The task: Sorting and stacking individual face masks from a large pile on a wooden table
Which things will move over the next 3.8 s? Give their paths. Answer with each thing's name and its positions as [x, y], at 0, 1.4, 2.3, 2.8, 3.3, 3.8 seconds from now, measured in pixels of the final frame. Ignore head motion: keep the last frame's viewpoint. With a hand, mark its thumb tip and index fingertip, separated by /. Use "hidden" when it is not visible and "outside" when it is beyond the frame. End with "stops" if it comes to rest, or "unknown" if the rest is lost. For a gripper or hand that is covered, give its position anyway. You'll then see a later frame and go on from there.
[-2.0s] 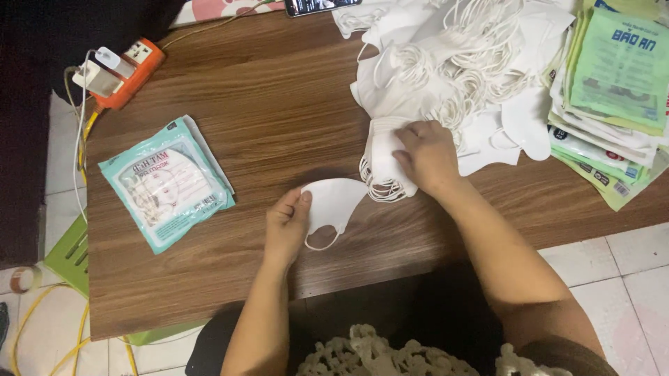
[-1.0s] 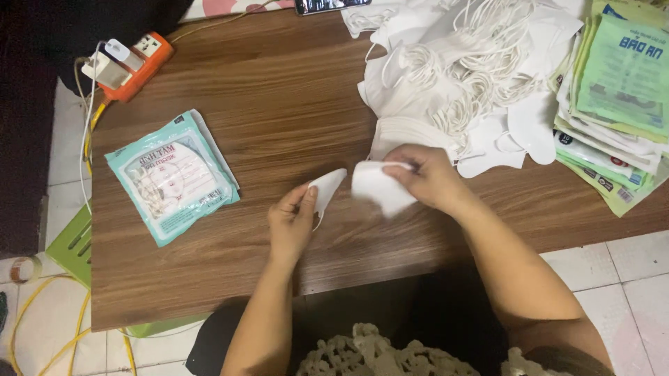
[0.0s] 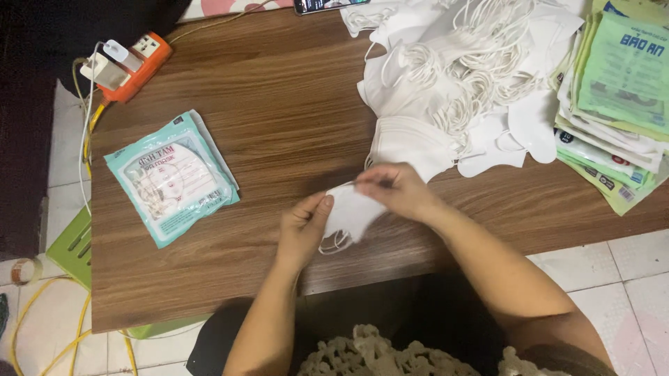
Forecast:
stack of white face masks: [350, 211] [349, 214] [339, 204] [332, 199] [329, 207] [341, 215]
white face mask: hidden hidden [397, 157] [394, 160] [358, 215] [359, 220]
left hand: [333, 200]/[338, 193] [328, 196]/[334, 190] [318, 194]/[320, 187] [311, 190]/[313, 184] [324, 192]/[329, 187] [328, 195]/[335, 191]
right hand: [360, 192]/[356, 186] [357, 197]/[356, 190] [414, 154]/[416, 139] [408, 153]/[410, 147] [356, 195]/[355, 187] [346, 197]/[353, 188]

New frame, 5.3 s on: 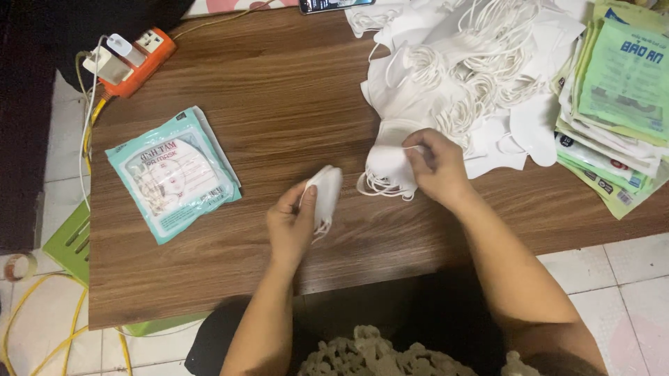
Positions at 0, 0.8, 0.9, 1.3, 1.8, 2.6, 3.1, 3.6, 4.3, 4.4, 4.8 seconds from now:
stack of white face masks: [325, 195] [346, 219] [350, 221] [349, 211] [344, 209] [337, 210] [352, 220] [350, 211] [338, 212] [344, 216] [355, 226]
white face mask: [393, 167] [360, 225] [360, 225] hidden hidden hidden hidden hidden hidden hidden hidden
white face mask: hidden hidden hidden [397, 156] [396, 157] [358, 225] [356, 221] hidden hidden hidden hidden
white face mask: hidden hidden hidden hidden hidden hidden hidden [394, 157] [363, 226] stops
left hand: [311, 189]/[311, 183] [328, 195]/[341, 195] [338, 198]/[342, 193] [329, 196]/[330, 189] [325, 194]/[325, 187] [335, 197]/[337, 190] [337, 199]/[337, 192] [329, 195]/[329, 187] [339, 198]/[339, 190] stops
right hand: [407, 152]/[404, 149] [347, 199]/[354, 197] [348, 199]/[353, 195] [411, 155]/[414, 139] [416, 152]/[419, 145] [347, 204]/[354, 201] [346, 200]/[352, 196] [407, 154]/[409, 141] [348, 202]/[350, 192] stops

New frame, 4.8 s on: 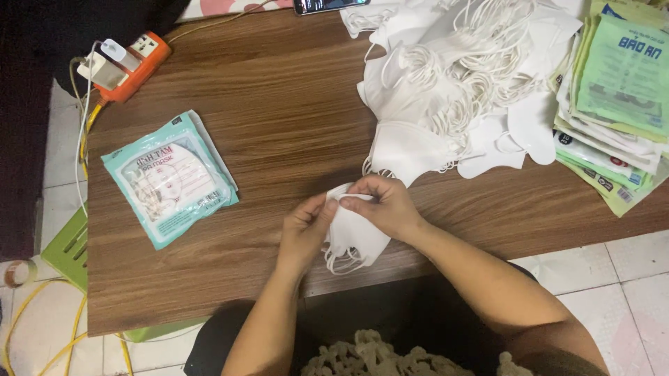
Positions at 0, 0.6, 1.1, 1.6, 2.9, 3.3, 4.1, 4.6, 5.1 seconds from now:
stack of white face masks: [353, 228] [351, 214] [345, 213] [327, 209] [350, 215] [343, 211] [340, 213] [347, 220] [349, 212]
white face mask: hidden [394, 153] [390, 152] [369, 216] hidden hidden hidden hidden hidden
white face mask: hidden hidden hidden hidden [394, 153] [390, 154] [352, 220] [352, 224] hidden
left hand: [336, 202]/[340, 192] [331, 199]/[331, 190] [326, 195]/[324, 185] [326, 196]/[324, 187] [328, 198]/[327, 190] [321, 194]/[320, 186] [322, 193]/[324, 184] [333, 200]/[328, 187] [325, 197]/[321, 186]
right hand: [342, 203]/[348, 194] [408, 152]/[411, 133] [405, 152]/[403, 146] [365, 194]/[358, 185] [413, 151]/[414, 134] [409, 150]/[406, 142] [339, 199]/[351, 194] [338, 201]/[350, 196] [408, 152]/[410, 126]

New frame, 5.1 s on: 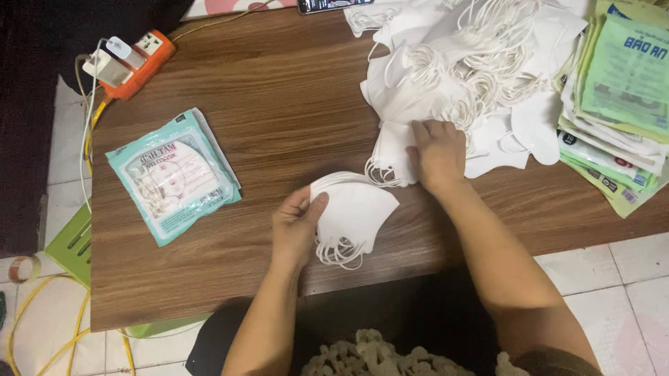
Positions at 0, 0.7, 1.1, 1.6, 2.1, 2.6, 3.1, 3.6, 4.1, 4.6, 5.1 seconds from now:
stack of white face masks: [352, 210] [332, 206] [347, 216] [357, 214] [354, 212] [347, 206] [351, 213] [353, 212] [348, 210] [337, 210] [353, 216]
white face mask: [396, 153] [373, 219] [357, 223] hidden hidden hidden hidden hidden hidden hidden hidden
white face mask: hidden hidden hidden [400, 149] [400, 149] [397, 146] [359, 216] hidden hidden hidden hidden
white face mask: hidden hidden hidden hidden hidden hidden [399, 149] [399, 149] [394, 143] [362, 210] [357, 216]
left hand: [328, 195]/[324, 184] [327, 194]/[324, 183] [328, 191]/[331, 184] [334, 201]/[332, 182] [328, 201]/[338, 193] [324, 199]/[328, 187] [333, 193]/[335, 192] [328, 194]/[332, 195] [324, 191]/[328, 192] [326, 190]/[332, 190] [328, 189]/[339, 192]
right hand: [411, 151]/[413, 124] [358, 194]/[360, 185] [343, 197]/[352, 191] [363, 172]/[363, 169] [414, 149]/[417, 137] [421, 130]/[421, 124] [363, 192]/[356, 186] [409, 149]/[413, 125] [412, 135]/[410, 130] [356, 187]/[359, 185] [351, 192]/[353, 189]

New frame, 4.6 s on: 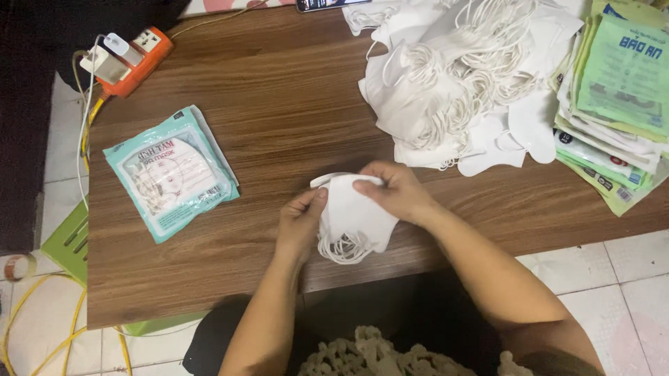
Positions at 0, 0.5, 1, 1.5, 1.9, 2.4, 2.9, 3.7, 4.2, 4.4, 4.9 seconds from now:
stack of white face masks: [337, 210] [352, 216] [359, 214] [307, 185] [308, 185] [325, 194] [328, 194] [328, 194] [325, 193] [329, 205] [347, 217]
small bundle of white face masks: hidden hidden hidden [350, 218] [353, 211] [391, 158] [388, 153] stops
white face mask: hidden hidden hidden hidden hidden hidden hidden [392, 151] [374, 189] [361, 213] [355, 219]
left hand: [325, 190]/[332, 190] [327, 189]/[339, 192] [330, 194]/[335, 194] [264, 181]/[273, 178] [261, 181]/[269, 177] [288, 181]/[295, 180] [296, 182]/[302, 180] [298, 182]/[305, 180] [304, 182]/[310, 180] [318, 188]/[326, 187] [328, 193]/[337, 192]
right hand: [356, 187]/[359, 185] [351, 192]/[352, 189] [369, 164]/[371, 161] [342, 203]/[352, 170] [349, 204]/[356, 176] [407, 153]/[410, 128] [407, 143]/[405, 136] [405, 148]/[408, 143] [382, 168]/[381, 147] [354, 185]/[355, 176] [345, 191]/[347, 184]

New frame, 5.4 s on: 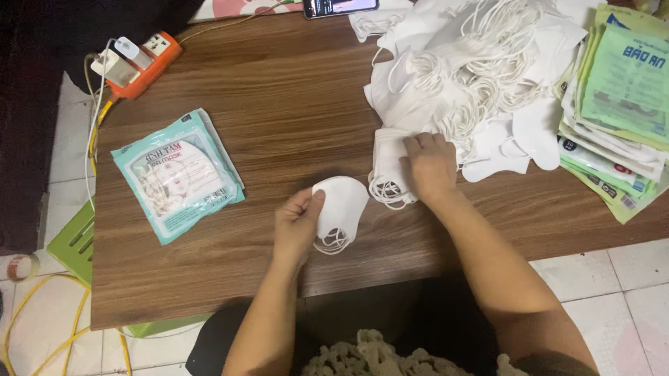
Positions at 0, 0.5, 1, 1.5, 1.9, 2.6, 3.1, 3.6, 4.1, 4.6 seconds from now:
stack of white face masks: [341, 206] [336, 203] [327, 210] [349, 218] [353, 219] [345, 211] [334, 207] [331, 206] [344, 221] [346, 210]
white face mask: [394, 158] [392, 162] [360, 213] [357, 219] [356, 221] hidden hidden hidden hidden hidden
white face mask: hidden hidden hidden hidden hidden [392, 163] [382, 208] [371, 223] [361, 227] hidden
left hand: [321, 191]/[325, 189] [317, 191]/[321, 187] [325, 192]/[332, 189] [327, 195]/[337, 194] [337, 199]/[342, 196] [324, 193]/[329, 190] [320, 190]/[326, 188] [326, 193]/[330, 189] [330, 195]/[340, 197] [329, 194]/[331, 190]
right hand: [405, 159]/[406, 142] [403, 156]/[403, 154] [357, 191]/[359, 185] [353, 197]/[356, 194] [351, 201]/[356, 196] [399, 167]/[402, 156] [369, 182]/[368, 175] [359, 197]/[362, 194] [347, 205]/[353, 203] [396, 162]/[397, 151]

